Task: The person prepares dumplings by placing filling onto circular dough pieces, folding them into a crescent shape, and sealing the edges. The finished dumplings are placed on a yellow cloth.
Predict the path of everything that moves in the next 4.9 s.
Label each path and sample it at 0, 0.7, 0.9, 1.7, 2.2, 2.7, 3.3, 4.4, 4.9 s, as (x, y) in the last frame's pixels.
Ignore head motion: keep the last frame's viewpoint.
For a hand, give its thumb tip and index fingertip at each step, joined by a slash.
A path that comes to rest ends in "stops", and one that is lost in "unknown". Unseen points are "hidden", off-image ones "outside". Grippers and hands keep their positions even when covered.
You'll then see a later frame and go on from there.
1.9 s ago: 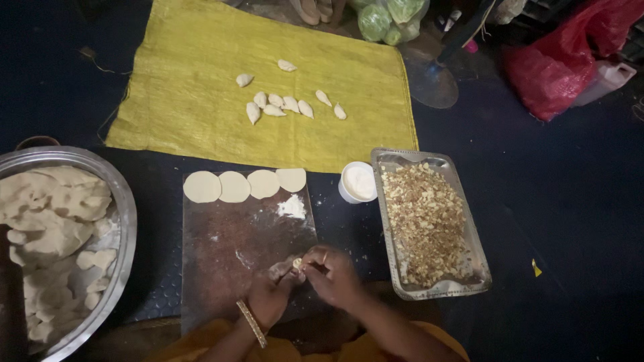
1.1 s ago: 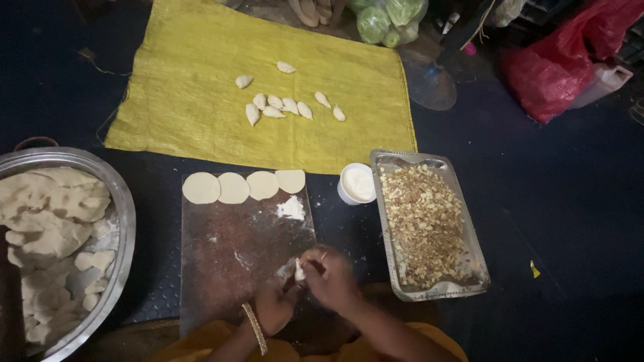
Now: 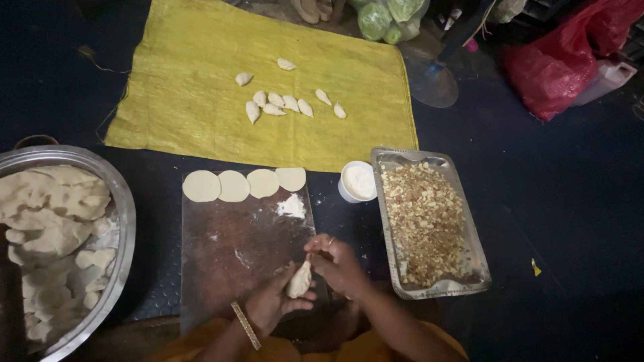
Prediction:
pleated teardrop dumpling: (299, 281) (296, 275) (287, 263) (218, 73) stops
round dough wrapper: (291, 178) (291, 178) (291, 178) (291, 178) (281, 175) (279, 208) (279, 260) (342, 272) (393, 265)
left hand: (290, 263)/(309, 271) (302, 273)/(307, 269) (284, 252)/(295, 247) (300, 281)/(301, 276) (301, 288)/(303, 279) (247, 238)/(266, 236) (267, 249)/(277, 246) (329, 258)/(343, 261) (384, 248)/(390, 247)
right hand: (309, 257)/(306, 251) (323, 236)/(319, 260) (317, 229)/(295, 243) (247, 166)/(250, 164) (295, 170)/(297, 165) (278, 204)/(272, 203) (416, 222)/(413, 212) (414, 268)/(411, 259) (420, 269)/(410, 258)

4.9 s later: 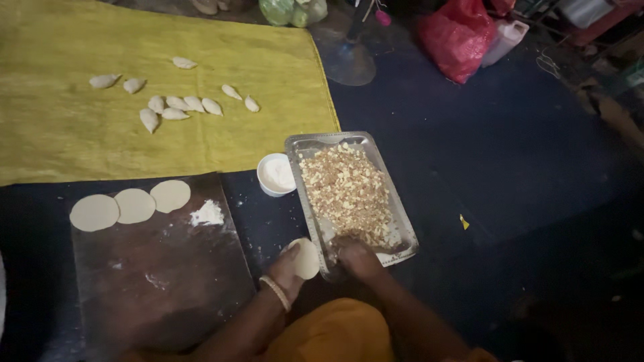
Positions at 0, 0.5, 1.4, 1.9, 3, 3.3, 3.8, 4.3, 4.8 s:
round dough wrapper: (303, 258) (335, 250) (323, 243) (333, 242) (317, 246) (319, 247) (310, 242) (299, 250) (206, 285)
left hand: (297, 242)/(306, 239) (322, 230)/(338, 230) (305, 227)/(323, 227) (322, 231)/(334, 229) (311, 236)/(319, 233) (309, 234)/(318, 233) (296, 229)/(311, 228) (300, 239)/(303, 231) (206, 267)/(221, 255)
right hand: (340, 255)/(330, 246) (339, 247)/(334, 234) (369, 245)/(372, 237) (343, 250)/(342, 240) (379, 180)/(378, 178) (368, 185)/(370, 176) (316, 237)/(310, 235) (365, 224)/(368, 220) (253, 269)/(251, 263)

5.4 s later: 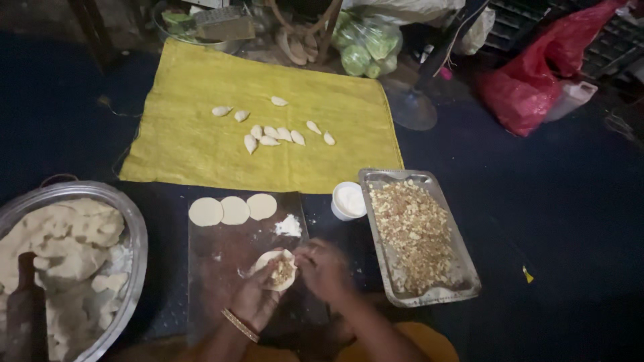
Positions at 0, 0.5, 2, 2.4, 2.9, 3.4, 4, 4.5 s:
left hand: (271, 260)/(284, 253) (270, 261)/(282, 254) (276, 274)/(275, 268) (276, 273)/(274, 267) (278, 278)/(276, 265) (282, 283)/(282, 266) (283, 277)/(284, 277) (274, 265)/(286, 266)
right hand: (299, 258)/(297, 254) (294, 275)/(290, 258) (288, 267)/(285, 258) (289, 269)/(288, 264) (292, 270)/(289, 263) (291, 276)/(287, 260) (290, 283)/(284, 269) (294, 273)/(291, 271)

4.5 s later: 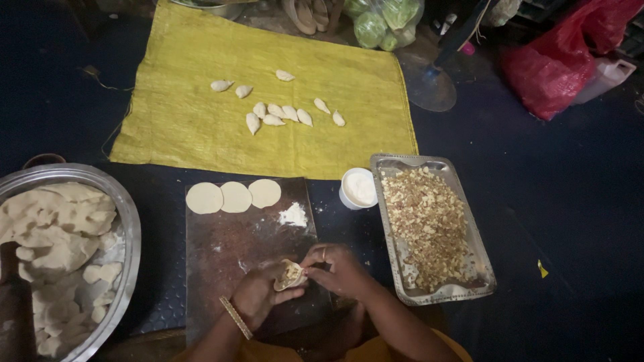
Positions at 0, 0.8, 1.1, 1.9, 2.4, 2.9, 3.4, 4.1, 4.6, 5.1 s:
round dough wrapper: (290, 276) (288, 278) (289, 282) (294, 281) (291, 277) (291, 282) (290, 280) (297, 264) (299, 265) (293, 262)
left hand: (285, 262)/(297, 263) (294, 280)/(290, 270) (297, 288)/(287, 273) (287, 273)/(293, 276) (287, 274)/(289, 267) (290, 286)/(289, 282) (290, 277)/(289, 270) (286, 268)/(290, 260) (293, 274)/(302, 253) (288, 271)/(293, 251)
right hand: (305, 272)/(303, 269) (299, 274)/(301, 269) (301, 284)/(298, 273) (302, 278)/(300, 275) (303, 276)/(298, 269) (297, 282)/(293, 271) (302, 290)/(297, 280) (308, 263)/(308, 262) (306, 262)/(307, 254) (300, 267)/(297, 264)

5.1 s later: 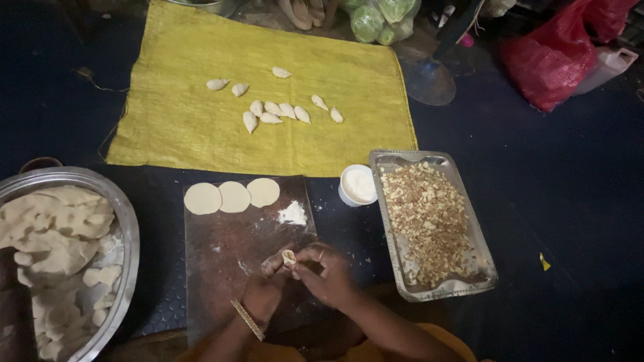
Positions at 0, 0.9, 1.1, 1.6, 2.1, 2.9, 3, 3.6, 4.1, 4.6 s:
round dough wrapper: (291, 261) (295, 267) (291, 264) (296, 271) (291, 268) (294, 284) (294, 284) (293, 291) (295, 289) (291, 268)
left hand: (287, 270)/(291, 250) (291, 272)/(302, 272) (288, 271)/(298, 254) (297, 280)/(306, 277) (286, 275)/(297, 257) (287, 266)/(305, 277) (287, 266)/(306, 278) (292, 270)/(306, 285) (293, 270)/(308, 284) (273, 248)/(301, 250)
right hand: (298, 266)/(295, 263) (299, 263)/(298, 262) (297, 270)/(294, 264) (300, 265)/(299, 262) (293, 270)/(291, 263) (310, 254)/(304, 251) (306, 260)/(301, 255) (308, 269)/(311, 276) (315, 244)/(316, 270) (320, 230)/(306, 240)

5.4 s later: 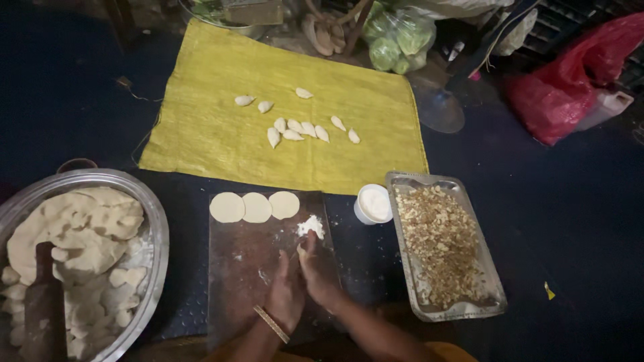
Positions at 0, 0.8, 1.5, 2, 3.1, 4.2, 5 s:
round dough wrapper: (301, 257) (304, 237) (246, 129) stops
round dough wrapper: (227, 207) (227, 207) (227, 207) (215, 208) (297, 272) (329, 293) (353, 293)
left hand: (279, 248)/(308, 243) (276, 251)/(282, 246) (300, 266)/(307, 268) (257, 261)/(276, 260) (296, 263)/(305, 267) (326, 281)/(333, 280) (350, 279)/(355, 279)
right hand: (296, 247)/(307, 228) (320, 214)/(296, 223) (237, 197)/(235, 181) (218, 205)/(216, 199) (438, 274)/(434, 267) (450, 277)/(441, 269) (437, 274)/(434, 273)

